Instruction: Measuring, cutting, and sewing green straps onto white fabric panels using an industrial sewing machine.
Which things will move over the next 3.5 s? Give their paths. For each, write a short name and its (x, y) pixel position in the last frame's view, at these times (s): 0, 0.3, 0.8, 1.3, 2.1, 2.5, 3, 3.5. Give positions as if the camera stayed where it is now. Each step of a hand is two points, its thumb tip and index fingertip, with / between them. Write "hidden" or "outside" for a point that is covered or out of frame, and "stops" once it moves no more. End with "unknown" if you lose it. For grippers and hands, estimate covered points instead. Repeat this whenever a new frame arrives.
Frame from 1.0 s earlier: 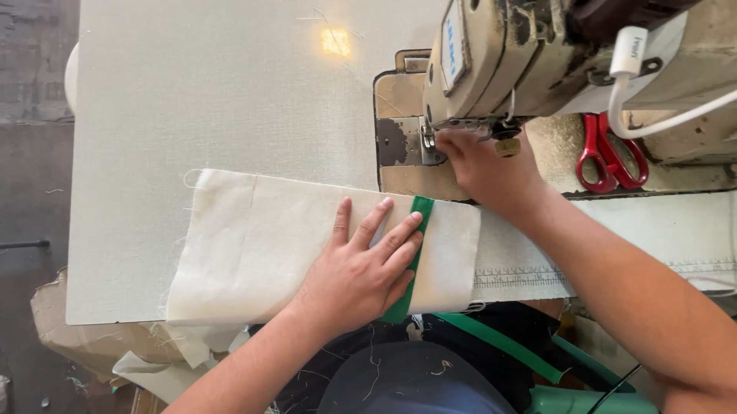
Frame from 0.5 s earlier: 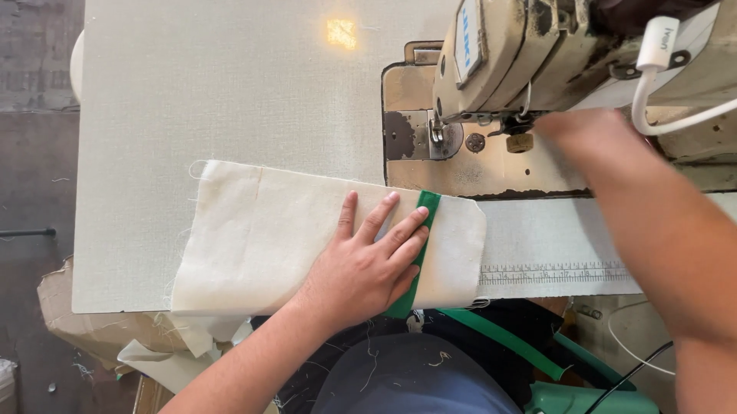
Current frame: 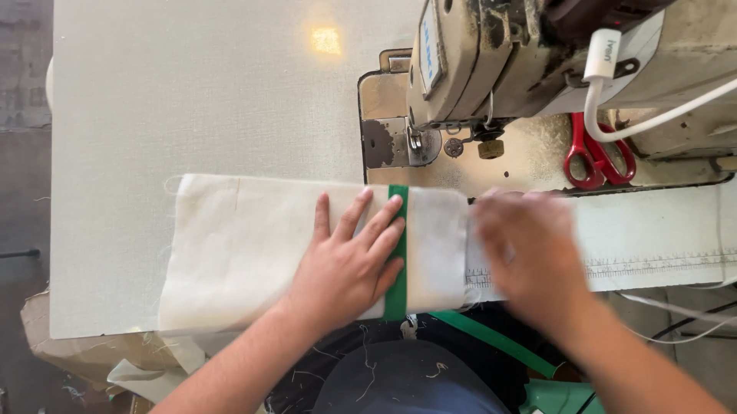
white fabric panel: (317, 253) (326, 241) (326, 246) (325, 247) (325, 244) (324, 241) (332, 230) (328, 235)
short green strap: (397, 252) (409, 241) (408, 246) (409, 245) (408, 239) (410, 237) (415, 226) (411, 231)
left hand: (400, 260)/(399, 224) (406, 238)/(402, 189) (411, 243)/(414, 196) (411, 247)/(412, 195) (403, 234)/(405, 182) (409, 238)/(409, 181) (417, 222)/(412, 163) (417, 228)/(410, 161)
right hand: (485, 222)/(475, 206) (431, 269)/(433, 207) (417, 194)/(419, 182) (461, 202)/(460, 177) (421, 276)/(421, 214) (416, 284)/(419, 214) (423, 264)/(423, 194) (433, 261)/(434, 192)

